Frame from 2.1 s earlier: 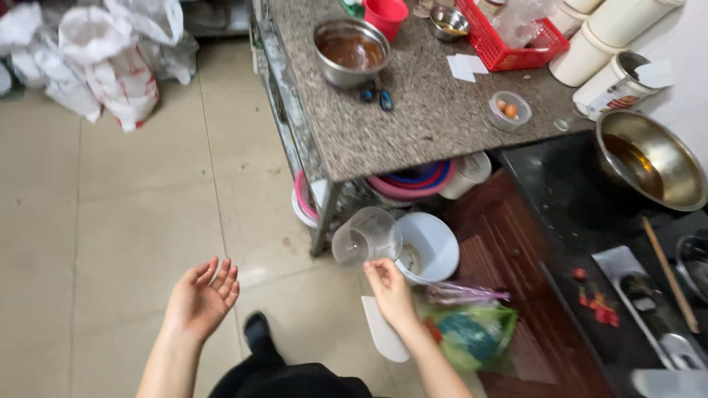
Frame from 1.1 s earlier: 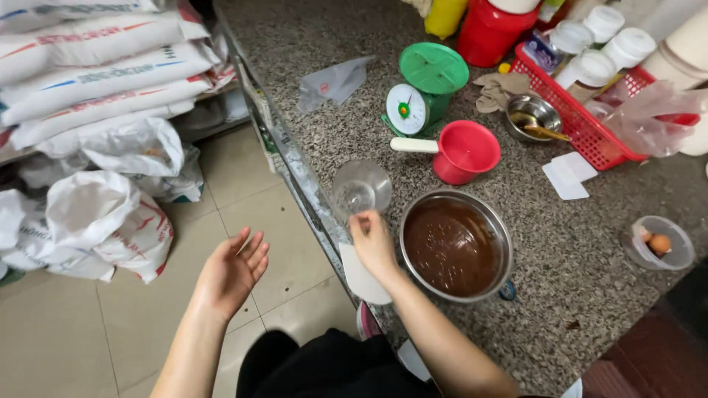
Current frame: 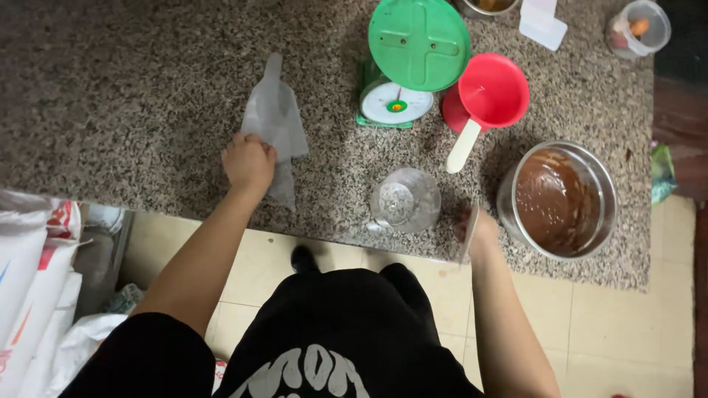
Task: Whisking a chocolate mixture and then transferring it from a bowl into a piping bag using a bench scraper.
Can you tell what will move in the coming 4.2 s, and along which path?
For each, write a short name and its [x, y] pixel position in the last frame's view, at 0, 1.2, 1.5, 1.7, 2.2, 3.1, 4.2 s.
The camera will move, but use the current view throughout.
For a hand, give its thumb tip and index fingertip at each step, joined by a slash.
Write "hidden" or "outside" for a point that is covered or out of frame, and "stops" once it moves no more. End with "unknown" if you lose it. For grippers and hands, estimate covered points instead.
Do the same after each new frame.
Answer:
white plastic bench scraper: [470, 230] [457, 191] stops
translucent piping bag: [274, 130] [274, 136] [278, 130] [296, 143] [394, 253] [454, 333] [447, 277]
left hand: [273, 152]/[260, 148] [264, 123]/[249, 111] [275, 120]/[244, 96] [270, 120]/[276, 113] [366, 221]/[372, 205] [424, 291]/[431, 289] [433, 252]/[450, 254]
right hand: [477, 200]/[463, 207] [481, 205]/[482, 203] [483, 211]/[482, 209] [466, 210]/[465, 203] [440, 238]/[441, 246] [508, 334]/[517, 336] [508, 275]/[518, 275]

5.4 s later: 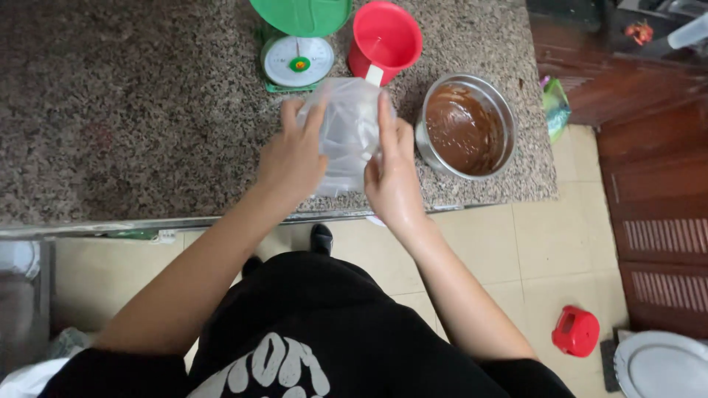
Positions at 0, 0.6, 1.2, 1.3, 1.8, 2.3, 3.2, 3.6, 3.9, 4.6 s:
clear plastic cup: [338, 155] [336, 154] [330, 155] [328, 158] [328, 160] [330, 166] [333, 165] [340, 160] [334, 151] [334, 151]
white plastic bench scraper: [379, 137] [379, 137] [379, 137] [379, 137] [379, 137] [379, 137] [379, 137] [379, 137] [382, 138] [363, 167]
translucent piping bag: [344, 135] [337, 155] [330, 158] [328, 160] [328, 158] [330, 165] [330, 165] [338, 159] [338, 146] [338, 146]
left hand: [320, 154]/[320, 97] [334, 182]/[312, 125] [321, 182]/[316, 119] [319, 187]/[316, 123] [312, 185]/[301, 134] [328, 204]/[296, 126] [342, 199]/[307, 119] [340, 192]/[307, 113] [334, 180]/[307, 105] [382, 96]/[368, 73]
right hand: [380, 164]/[391, 93] [355, 182]/[361, 112] [352, 184]/[351, 134] [347, 188]/[348, 140] [345, 185]/[358, 148] [370, 169]/[362, 166] [336, 175]/[329, 176] [328, 182]/[324, 180] [387, 146]/[390, 134] [388, 173]/[409, 140]

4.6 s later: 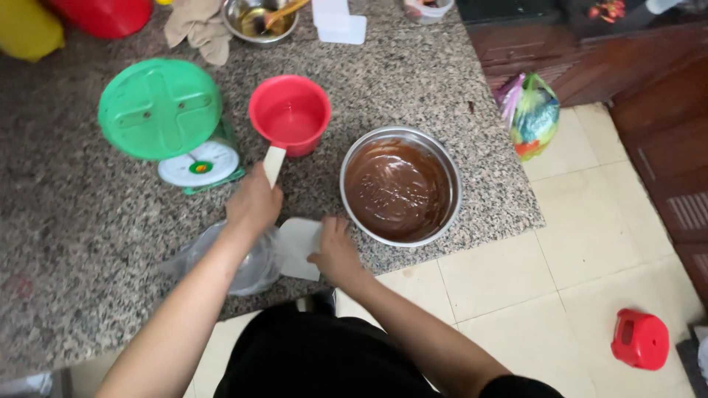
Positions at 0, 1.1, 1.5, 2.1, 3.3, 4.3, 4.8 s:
white plastic bench scraper: [300, 248] [676, 396] outside outside outside outside outside
red plastic scoop with white handle: [290, 115] [560, 80] outside outside outside outside hidden
left hand: [279, 187]/[260, 165] [512, 139]/[498, 156] outside outside outside outside outside
right hand: [310, 261]/[328, 219] outside outside outside outside outside outside

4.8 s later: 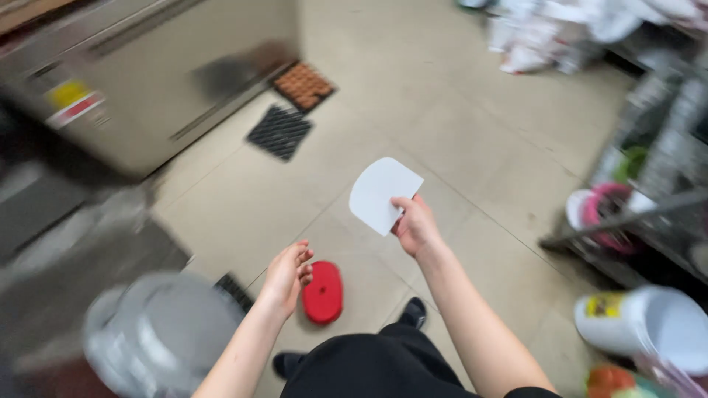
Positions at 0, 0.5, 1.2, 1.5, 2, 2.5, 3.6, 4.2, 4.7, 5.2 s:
white plastic bench scraper: [384, 195] [682, 230] outside outside outside outside outside outside outside outside
left hand: [302, 249]/[308, 244] [594, 214]/[590, 216] [673, 110]/[669, 119] outside outside outside outside outside outside outside
right hand: [396, 200]/[397, 187] [692, 242]/[691, 235] outside outside outside outside outside outside outside outside

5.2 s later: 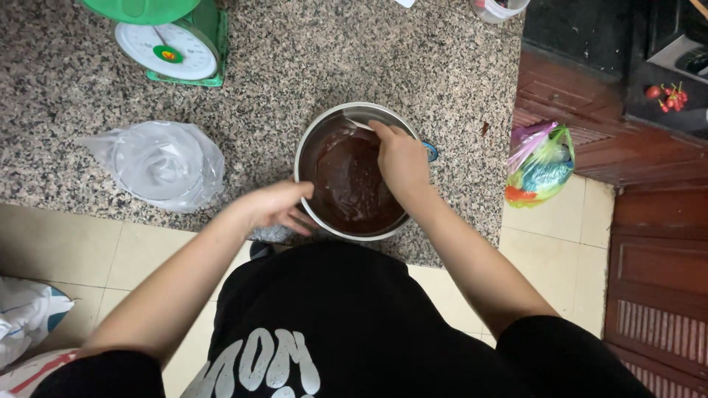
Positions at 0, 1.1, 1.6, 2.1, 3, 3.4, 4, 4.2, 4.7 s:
white plastic bench scraper: [361, 124] [336, 149] [139, 140] outside outside [7, 75] [35, 56] [70, 77] [71, 77]
steel bowl of chocolate mixture: [360, 171] [352, 174] [227, 134] outside outside [2, 92] [34, 93] [46, 91] [50, 92]
left hand: [315, 193]/[317, 184] [304, 194]/[287, 151] [171, 206]/[169, 172] outside outside outside [6, 201]/outside [17, 193]/outside [18, 194]/outside
right hand: [383, 139]/[369, 122] [378, 161]/[361, 145] [200, 148]/[168, 131] outside [5, 41]/outside [45, 75]/[21, 62] [79, 72]/[21, 38] [98, 78]/[64, 53] [88, 79]/[61, 62]

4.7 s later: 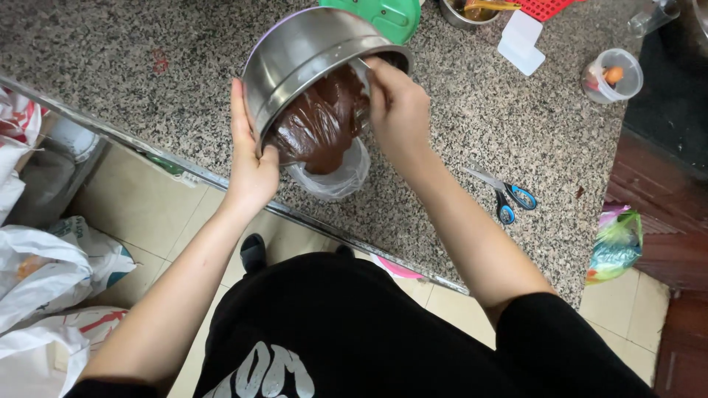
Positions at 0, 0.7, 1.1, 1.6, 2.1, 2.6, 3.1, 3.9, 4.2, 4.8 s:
white plastic bench scraper: [361, 75] [341, 95] [311, 115] [316, 131] [321, 147] [324, 119] [327, 124] [362, 116] [392, 118] [392, 114]
steel bowl of chocolate mixture: [324, 82] [339, 70] [347, 75] [354, 79] [340, 81] [347, 82] [343, 81] [315, 71] [295, 72] [287, 63]
left hand: [268, 150]/[231, 78] [275, 144]/[245, 66] [279, 147]/[252, 68] [279, 141]/[259, 66] [271, 146]/[248, 69] [276, 151]/[255, 74] [275, 154]/[253, 78] [258, 145]/[217, 74] [248, 139]/[202, 77] [234, 130]/[191, 59]
right hand: [371, 79]/[361, 63] [362, 95]/[342, 82] [334, 98]/[328, 96] [333, 90]/[324, 60] [350, 132]/[326, 135] [351, 112]/[336, 104] [351, 118]/[345, 114] [381, 117]/[380, 102] [401, 123]/[404, 111] [410, 117]/[407, 117]

